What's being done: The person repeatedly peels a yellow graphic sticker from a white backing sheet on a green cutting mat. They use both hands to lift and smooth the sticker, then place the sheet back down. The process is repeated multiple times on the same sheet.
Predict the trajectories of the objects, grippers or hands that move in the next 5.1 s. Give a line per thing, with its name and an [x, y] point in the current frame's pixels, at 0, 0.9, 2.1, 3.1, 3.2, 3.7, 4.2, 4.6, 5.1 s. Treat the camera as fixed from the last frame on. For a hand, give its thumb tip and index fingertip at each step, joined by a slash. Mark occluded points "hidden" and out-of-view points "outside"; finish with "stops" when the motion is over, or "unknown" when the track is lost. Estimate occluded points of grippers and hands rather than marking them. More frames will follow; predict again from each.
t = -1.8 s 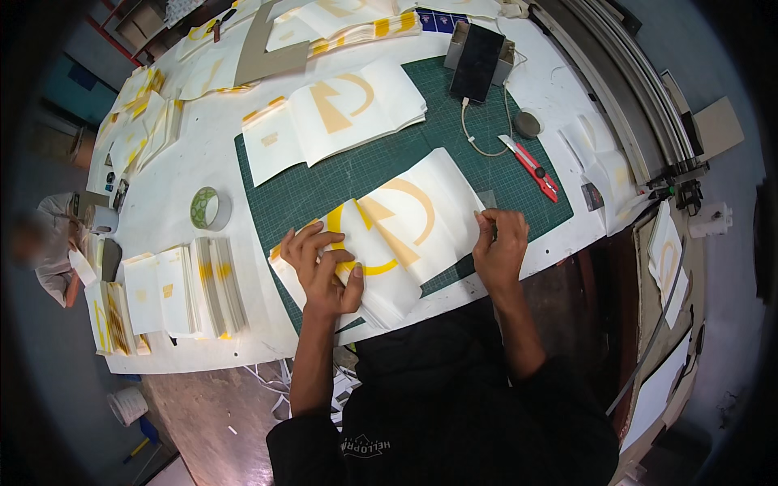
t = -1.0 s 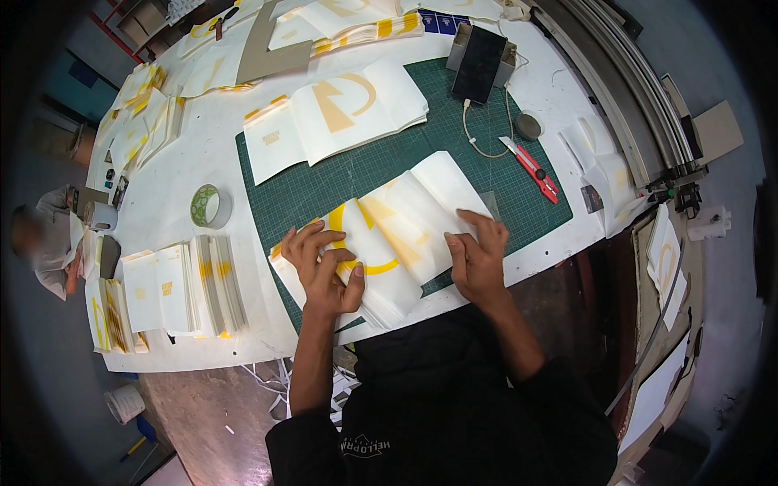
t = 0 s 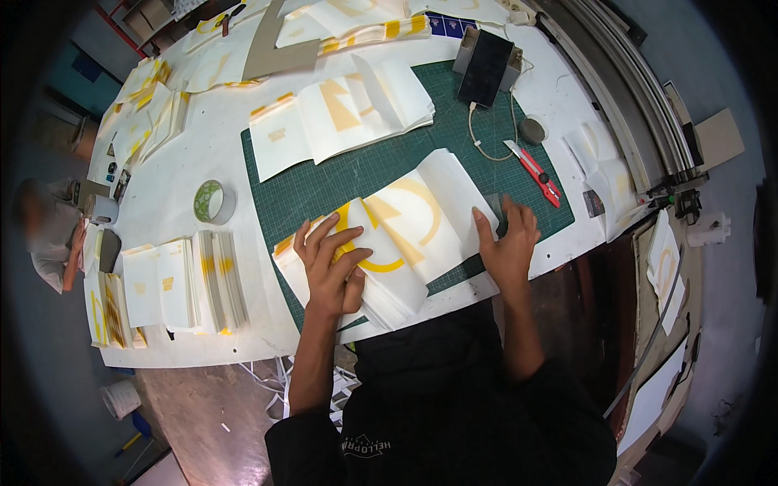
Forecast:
left hand: [359, 270]/[366, 253] [359, 266]/[362, 252] [368, 273]/[358, 260] [363, 272]/[365, 256] [363, 273]/[364, 256] [373, 281]/[362, 258] stops
right hand: [478, 219]/[493, 206] [394, 300]/[395, 285] [479, 224]/[484, 221] [442, 242]/[459, 222] [468, 218]/[487, 201] [466, 222]/[483, 206] [475, 220]/[487, 215] [481, 216]/[486, 214] [478, 221]/[482, 209]

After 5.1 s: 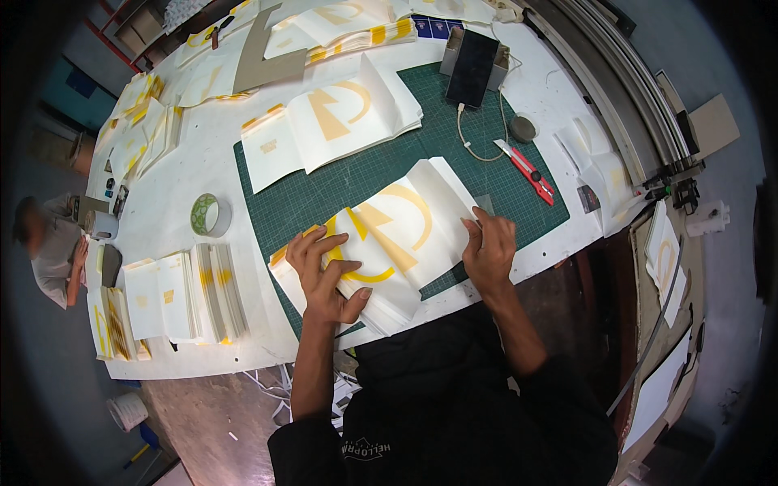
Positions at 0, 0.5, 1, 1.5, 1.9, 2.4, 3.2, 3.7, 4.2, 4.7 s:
right hand: [471, 223]/[474, 211] [446, 236]/[453, 235] [437, 244]/[440, 238] [460, 222]/[469, 212] [462, 220]/[469, 213] [441, 240]/[442, 230] [376, 305]/[379, 286] [419, 288]/[433, 257] [376, 323]/[376, 283] [379, 330]/[388, 281]

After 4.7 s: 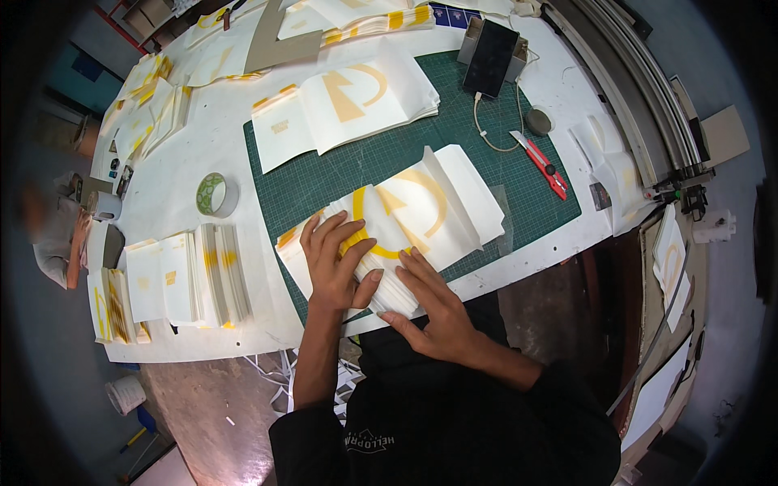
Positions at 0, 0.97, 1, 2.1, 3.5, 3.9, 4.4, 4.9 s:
left hand: [382, 268]/[372, 239] [380, 264]/[373, 232] [380, 264]/[373, 232] [351, 258]/[348, 232] [377, 297]/[360, 261] [379, 286]/[360, 262] [380, 273]/[365, 261] [380, 274]/[371, 252]
right hand: [388, 318]/[399, 267] [413, 272]/[415, 248] [414, 271]/[415, 248] [399, 295]/[395, 285] [465, 225]/[478, 208] [439, 229]/[452, 214] [393, 290]/[389, 274] [480, 214]/[496, 199]

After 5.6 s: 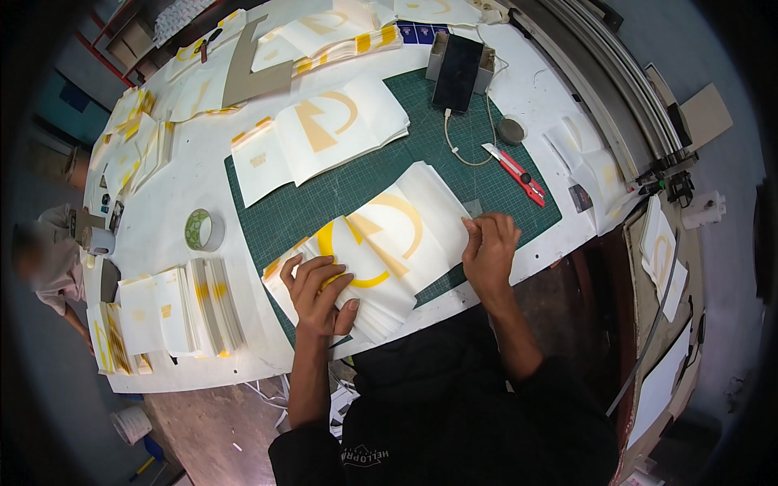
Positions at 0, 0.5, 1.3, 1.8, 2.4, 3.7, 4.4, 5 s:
right hand: [467, 225]/[472, 225] [444, 242]/[446, 231] [411, 259]/[415, 249] [365, 314]/[367, 307] [454, 231]/[468, 215] [464, 227]/[471, 217] [459, 230]/[468, 228] [458, 231]/[462, 224]

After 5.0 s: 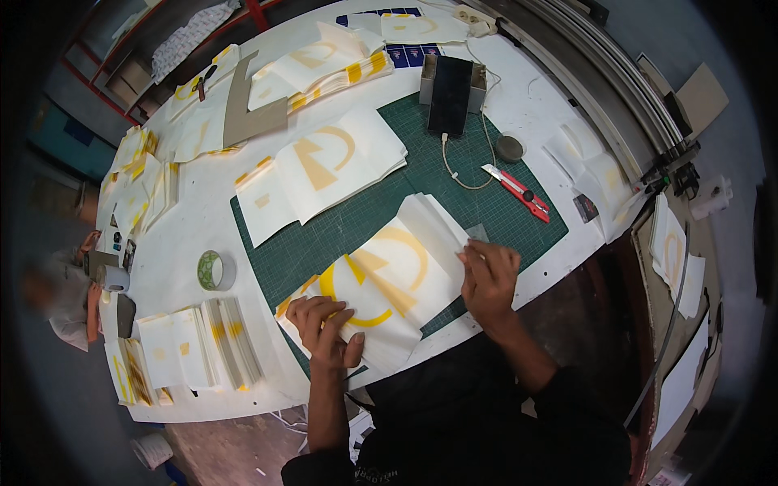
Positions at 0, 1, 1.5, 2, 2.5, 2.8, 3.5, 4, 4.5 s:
right hand: [464, 258]/[467, 251] [447, 273]/[457, 262] [447, 282]/[448, 267] [443, 278]/[454, 277] [436, 280]/[446, 276] [412, 302]/[419, 300] [378, 346]/[379, 344] [439, 295]/[448, 275] [430, 293]/[435, 275]

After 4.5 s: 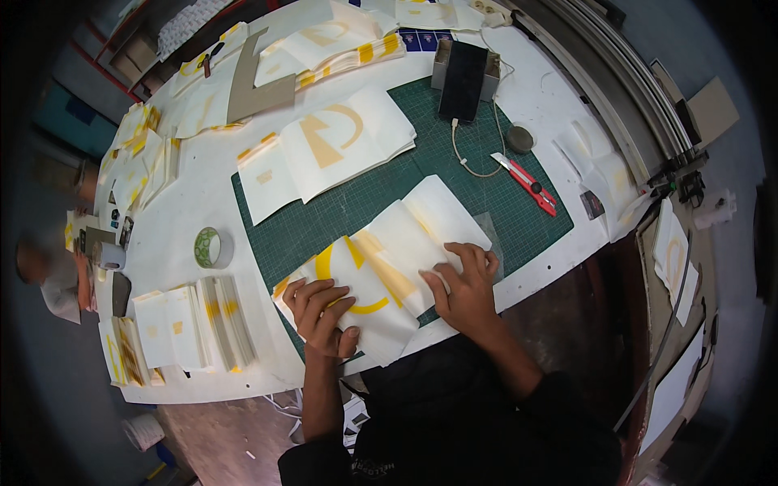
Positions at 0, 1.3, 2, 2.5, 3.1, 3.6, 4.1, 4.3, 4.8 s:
right hand: [431, 280]/[437, 262] [407, 301]/[414, 286] [433, 275]/[442, 261] [406, 316]/[414, 296] [468, 246]/[478, 244] [469, 245]/[480, 227] [464, 248]/[480, 227] [468, 248]/[477, 240] [471, 245]/[476, 244]

